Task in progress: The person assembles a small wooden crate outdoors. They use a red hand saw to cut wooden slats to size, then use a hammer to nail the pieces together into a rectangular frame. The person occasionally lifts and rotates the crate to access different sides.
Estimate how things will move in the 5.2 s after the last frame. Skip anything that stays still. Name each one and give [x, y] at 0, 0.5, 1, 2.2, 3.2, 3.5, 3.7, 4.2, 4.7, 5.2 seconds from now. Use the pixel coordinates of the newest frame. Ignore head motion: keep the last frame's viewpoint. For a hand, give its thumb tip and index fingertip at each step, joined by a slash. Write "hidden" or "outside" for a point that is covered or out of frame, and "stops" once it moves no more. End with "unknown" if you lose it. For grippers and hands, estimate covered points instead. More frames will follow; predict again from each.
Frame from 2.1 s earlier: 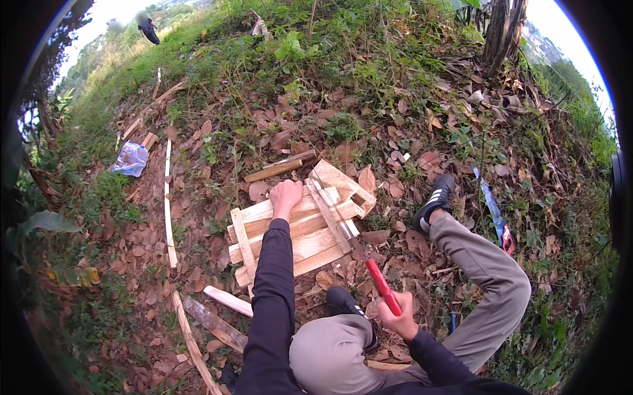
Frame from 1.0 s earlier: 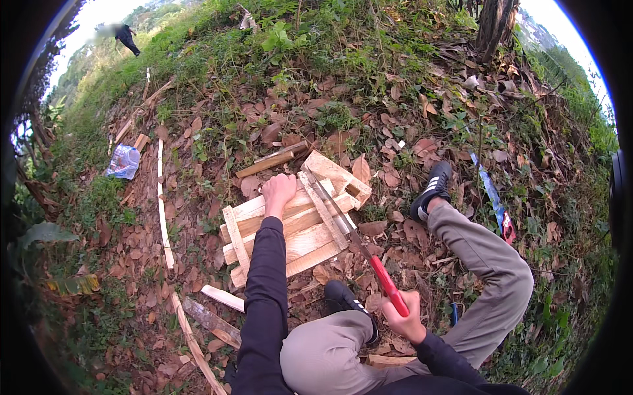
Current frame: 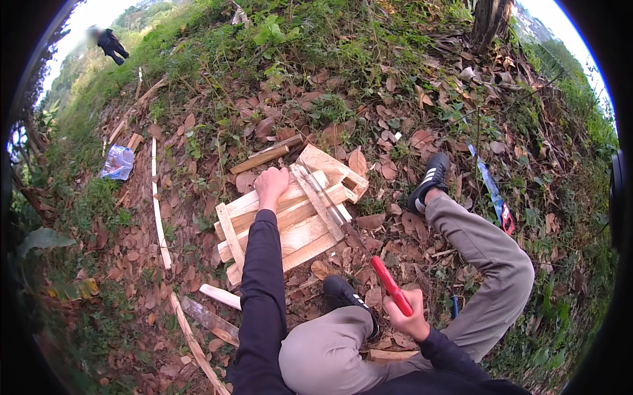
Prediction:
red-handled hand saw: [366, 249] [342, 215] [350, 230] [338, 207] [353, 227] [362, 245] [342, 214] [371, 251] [339, 203] [369, 248]
right hand: [386, 298]/[389, 307] [364, 262]/[372, 272] [371, 280]/[375, 288] [358, 250]/[365, 259] [373, 276]/[381, 286] [378, 297]/[383, 304] [364, 262]/[369, 274] [387, 296]/[389, 305] [358, 251]/[367, 260] [383, 290]/[388, 299]

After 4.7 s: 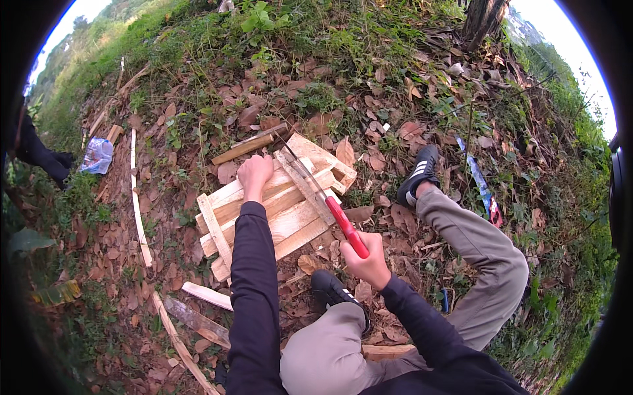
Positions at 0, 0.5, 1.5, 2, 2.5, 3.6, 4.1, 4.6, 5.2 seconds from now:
red-handled hand saw: [326, 197] [360, 244] [325, 201] [328, 212] [353, 244] [355, 238] [353, 231] [418, 210] [346, 229]
slatted wooden crate panel: [268, 212] [265, 211] [264, 219] [263, 216] [262, 214] [258, 212] [258, 213] [265, 215] [256, 207]
left hand: [267, 157]/[260, 165] [264, 155]/[257, 162] [268, 159]/[262, 166] [263, 157]/[257, 166] [264, 157]/[258, 163] [263, 149]/[255, 160] [298, 243]/[286, 199] [297, 252]/[289, 208] [292, 221]/[288, 197]
right hand: [347, 247]/[357, 257] [376, 288]/[381, 297] [342, 249]/[349, 260] [348, 261]/[356, 273] [368, 294]/[375, 303] [370, 288]/[377, 298] [370, 277]/[374, 292] [420, 259]/[421, 271] [358, 281]/[363, 289]

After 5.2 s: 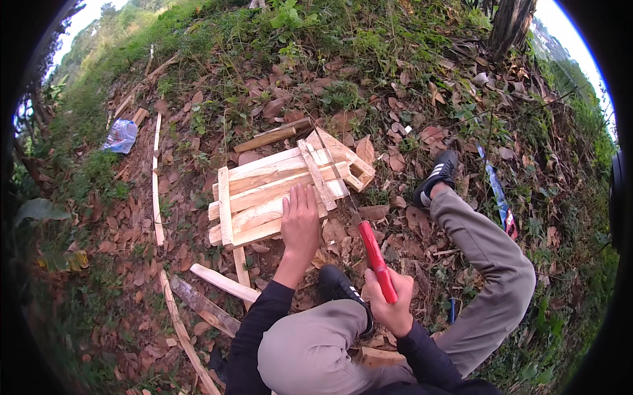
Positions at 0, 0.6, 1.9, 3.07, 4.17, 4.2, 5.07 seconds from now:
red-handled hand saw: [360, 219] [359, 214] [363, 243] [363, 232] [356, 201] [354, 196] [351, 193]
left hand: [309, 210]/[308, 186] [306, 201]/[307, 181] [305, 208]/[305, 188] [306, 198]/[304, 180] [315, 206]/[312, 188] [317, 208]/[314, 190] [313, 214]/[310, 194]
right hand: [367, 273]/[371, 283] [367, 266]/[371, 277] [374, 294]/[378, 301] [375, 286]/[379, 295] [369, 247]/[372, 258] [367, 238]/[370, 250] [365, 249]/[368, 258]

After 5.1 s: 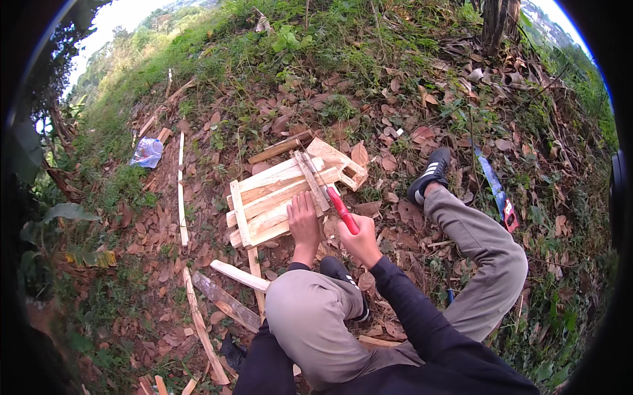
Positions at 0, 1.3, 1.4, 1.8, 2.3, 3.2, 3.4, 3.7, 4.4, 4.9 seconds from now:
red-handled hand saw: [327, 187] [334, 212] [338, 221] [332, 194] [338, 206] [337, 200] [336, 203] [333, 202] [339, 207] [349, 217]
right hand: [342, 233]/[346, 241] [350, 251]/[354, 260] [351, 255]/[355, 265] [348, 235]/[352, 245] [348, 239]/[352, 248] [353, 250]/[358, 259] [356, 253]/[362, 262] [360, 257]/[363, 267] [359, 255]/[364, 264] [363, 253]/[367, 260]

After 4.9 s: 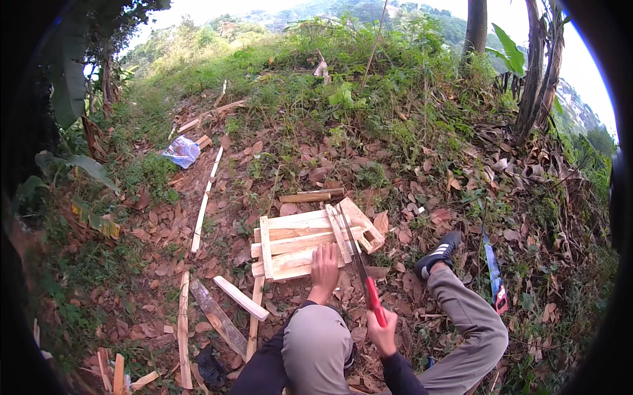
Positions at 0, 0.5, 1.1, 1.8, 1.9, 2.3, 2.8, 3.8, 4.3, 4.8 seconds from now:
red-handled hand saw: [365, 275] [356, 261] [357, 249] [360, 267] [367, 287] [384, 251] [366, 258] [358, 262] [356, 255] [357, 263]
right hand: [368, 307]/[369, 314] [363, 302]/[364, 310] [362, 293]/[365, 302] [365, 307]/[367, 315] [366, 319]/[368, 326] [387, 287]/[387, 296] [368, 294]/[373, 297] [362, 291]/[364, 302] [359, 286]/[361, 296] [361, 291]/[362, 303]

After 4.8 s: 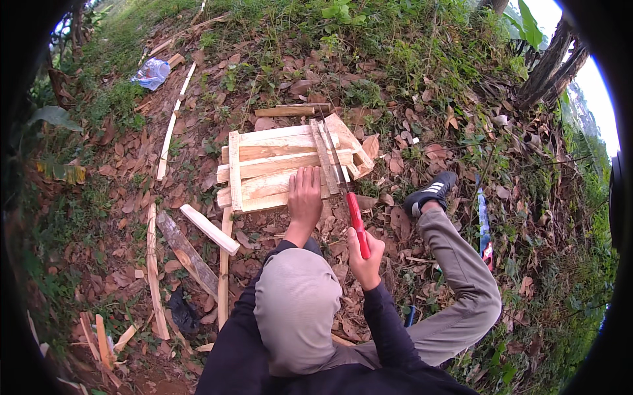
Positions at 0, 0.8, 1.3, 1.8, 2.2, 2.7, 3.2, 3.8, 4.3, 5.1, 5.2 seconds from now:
red-handled hand saw: [348, 190] [351, 168] [351, 186] [349, 185] [348, 190] [344, 179] [346, 157] [352, 181] [349, 188] [351, 182] [348, 174]
left hand: [314, 186]/[316, 167] [316, 192]/[320, 170] [314, 187]/[318, 165] [313, 188]/[317, 165] [315, 184]/[316, 165] [315, 183]/[316, 165] [317, 186]/[318, 167] [312, 188]/[317, 165] [314, 185]/[316, 166] [310, 173]/[312, 153] [311, 169]/[311, 152]
right hand: [351, 226]/[352, 240] [353, 209]/[352, 224] [358, 223]/[356, 238] [356, 223]/[354, 238] [351, 222]/[353, 238] [350, 218]/[353, 234] [352, 201]/[351, 217] [357, 217]/[355, 235] [355, 217]/[352, 232] [356, 220]/[355, 238] [352, 214]/[353, 232]

